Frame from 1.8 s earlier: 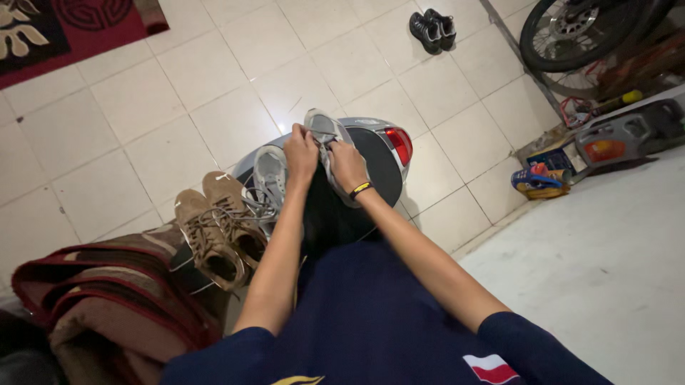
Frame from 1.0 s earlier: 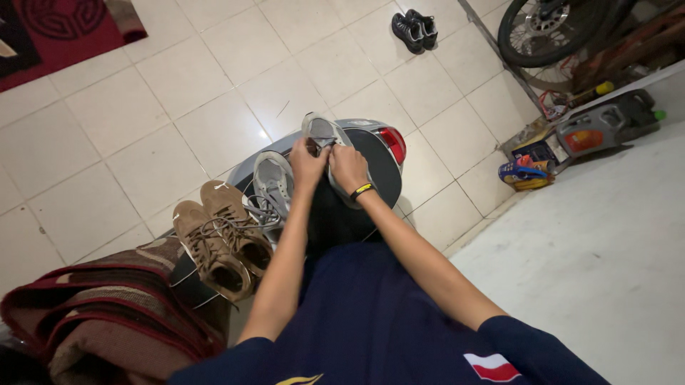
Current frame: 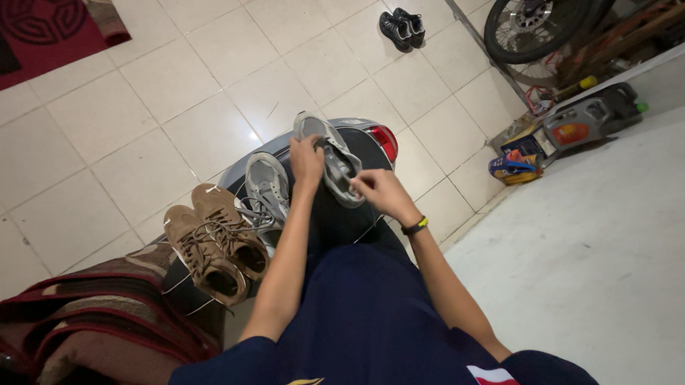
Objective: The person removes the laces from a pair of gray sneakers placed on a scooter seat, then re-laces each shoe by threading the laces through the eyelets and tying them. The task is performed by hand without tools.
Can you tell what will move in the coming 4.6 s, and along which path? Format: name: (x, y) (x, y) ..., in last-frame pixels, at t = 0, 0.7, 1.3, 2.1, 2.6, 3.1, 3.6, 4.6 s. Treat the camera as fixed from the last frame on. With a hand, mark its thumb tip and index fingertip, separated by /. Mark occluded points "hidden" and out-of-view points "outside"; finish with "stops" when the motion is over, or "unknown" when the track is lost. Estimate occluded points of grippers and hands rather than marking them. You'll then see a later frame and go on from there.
gray sneaker: (329, 158) (326, 151) (326, 148) (325, 149) (325, 150) (331, 160) (325, 234) (325, 234)
gray shoelace: (333, 160) (328, 149) (331, 146) (331, 148) (332, 149) (346, 170) (332, 173) (385, 241)
left hand: (320, 147)/(318, 136) (319, 129)/(322, 128) (318, 133)/(315, 133) (320, 133)/(321, 129) (324, 112)/(316, 128) (316, 112)/(317, 116) (325, 191)/(341, 200) (264, 358)/(284, 344)
right hand: (353, 181)/(354, 189) (335, 157)/(335, 160) (329, 160)/(335, 160) (333, 154)/(337, 157) (337, 156)/(340, 160) (367, 187)/(364, 197) (370, 211)/(380, 225) (554, 125)/(544, 155)

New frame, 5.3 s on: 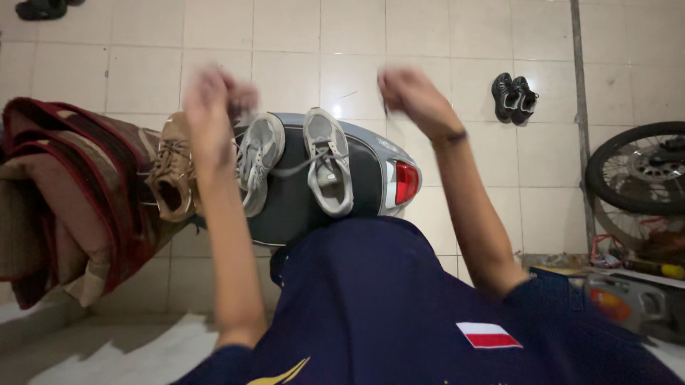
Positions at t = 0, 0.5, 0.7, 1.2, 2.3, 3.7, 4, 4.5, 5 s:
gray sneaker: (327, 161) (327, 161) (327, 161) (327, 161) (328, 148) stops
gray shoelace: (322, 154) (320, 143) (324, 145) (323, 138) stops
left hand: (213, 63)/(233, 80) (273, 96)/(280, 106) (283, 115)/(286, 114) (296, 130)/(301, 132) (307, 141)/(305, 143) (310, 131)/(300, 127) (319, 142)/(312, 132) (324, 144)/(323, 134) (332, 150)/(329, 146)
right hand: (390, 69)/(398, 87) (356, 107)/(352, 120) (347, 134)/(348, 140) (342, 126)/(345, 134) (340, 122)/(344, 130) (331, 131)/(345, 116) (331, 148)/(333, 132) (339, 138)/(336, 132) (341, 135)/(342, 133)

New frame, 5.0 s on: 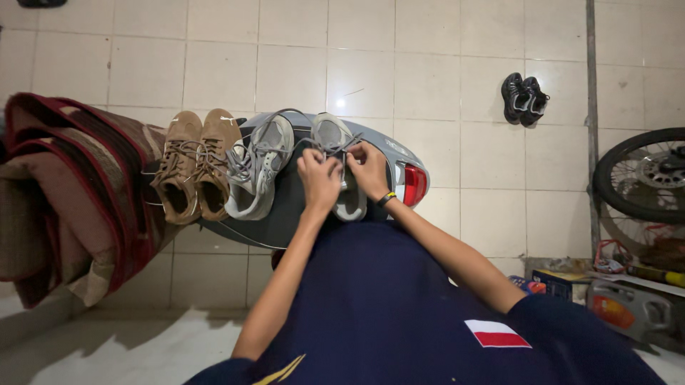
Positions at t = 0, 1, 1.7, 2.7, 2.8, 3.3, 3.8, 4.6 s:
gray shoelace: (334, 151) (344, 143) (345, 149) (324, 145) (323, 142) (319, 146) (312, 147) (343, 140)
left hand: (340, 169)/(338, 164) (345, 153)/(343, 153) (363, 202)/(359, 205) (326, 161)/(322, 159) (332, 159)/(326, 153) (332, 167)/(327, 166) (316, 156)/(310, 153) (314, 154)/(308, 150)
right hand: (349, 154)/(351, 151) (354, 149)/(354, 148) (354, 145)/(355, 147) (337, 139)/(339, 140) (337, 138)/(338, 138) (331, 148)/(335, 137) (319, 154)/(317, 148) (553, 103)/(553, 100)

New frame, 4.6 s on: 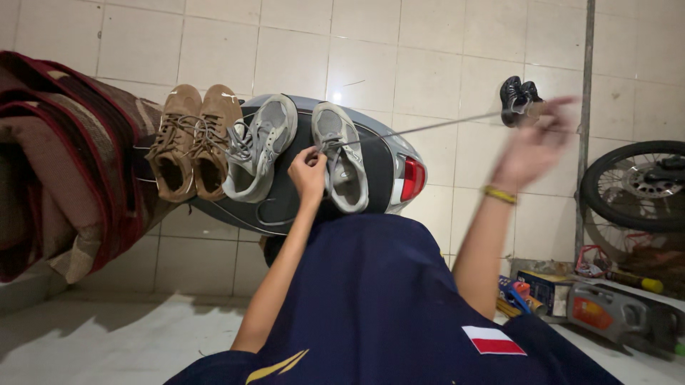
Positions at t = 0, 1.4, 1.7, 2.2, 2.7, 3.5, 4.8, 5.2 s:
gray shoelace: (353, 142) (342, 154) (342, 152) (340, 151) (340, 154) (342, 154) (349, 149) (334, 156)
left hand: (321, 153)/(316, 148) (329, 154)/(326, 148) (331, 149)/(331, 144) (327, 141)/(325, 142) (327, 147)/(320, 149) (333, 161)/(323, 163) (268, 166)/(255, 169) (396, 147)/(393, 143)
right hand: (569, 125)/(570, 122) (373, 160)/(376, 161) (360, 165)/(364, 166) (351, 164)/(354, 163) (356, 161)/(361, 164) (361, 158)/(365, 170) (560, 88)/(548, 101) (442, 83)/(432, 85)

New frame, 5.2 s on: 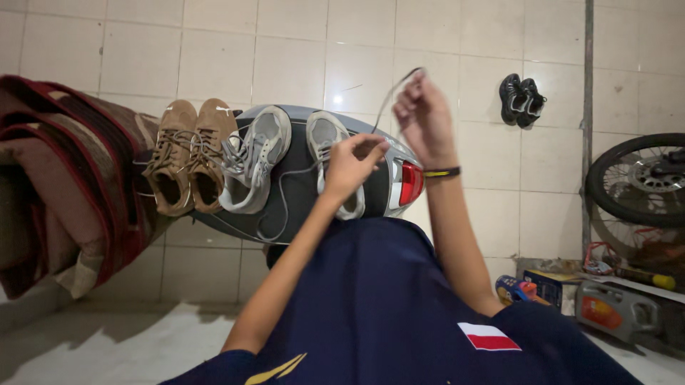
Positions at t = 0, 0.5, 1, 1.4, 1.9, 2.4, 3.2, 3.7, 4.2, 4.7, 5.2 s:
gray sneaker: (334, 163) (334, 163) (336, 162) (336, 162) (340, 163) (348, 161) (357, 162) (368, 155) (370, 157) (374, 160) (363, 145)
gray shoelace: (324, 156) (322, 157) (339, 148) (337, 148) (341, 150) (345, 149) (353, 154) (364, 148) (368, 146) (363, 153) (322, 156)
left hand: (386, 144)/(383, 141) (369, 153)/(369, 149) (339, 160)/(339, 156) (341, 158)/(340, 155) (342, 155)/(341, 156) (351, 188)/(351, 190) (363, 276)/(362, 275) (376, 163)/(374, 167) (363, 163)/(362, 159) (342, 155)/(340, 169) (288, 92)/(297, 107)
right hand: (427, 78)/(418, 80) (375, 134)/(375, 143) (350, 147)/(353, 146) (344, 149)/(350, 148) (345, 158)/(355, 149) (360, 163)/(366, 161) (368, 164)/(375, 164) (381, 163)/(386, 167) (384, 162)/(389, 164) (382, 163)/(393, 160) (335, 170)/(331, 182)

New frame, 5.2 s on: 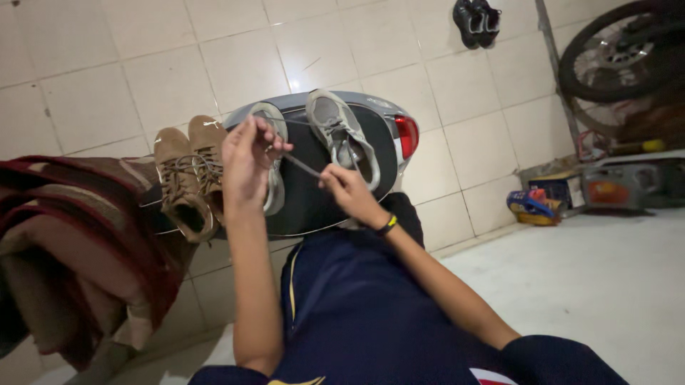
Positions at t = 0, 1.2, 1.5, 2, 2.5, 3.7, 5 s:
gray sneaker: (342, 139) (316, 128) (317, 130) (320, 132) (319, 132) (326, 139) (328, 143)
gray shoelace: (307, 168) (316, 128) (318, 130) (321, 131) (320, 132) (347, 145) (346, 152)
left hand: (249, 118)/(263, 131) (307, 140)/(305, 137) (309, 140)/(305, 139) (315, 143)/(313, 138) (324, 148)/(313, 143) (320, 143)/(302, 137) (318, 141)/(319, 141)
right hand: (324, 175)/(324, 187) (326, 141)/(324, 136) (321, 142)/(321, 136) (324, 143)/(324, 139) (325, 145)/(324, 142) (522, 165)/(518, 160) (426, 164)/(418, 177)

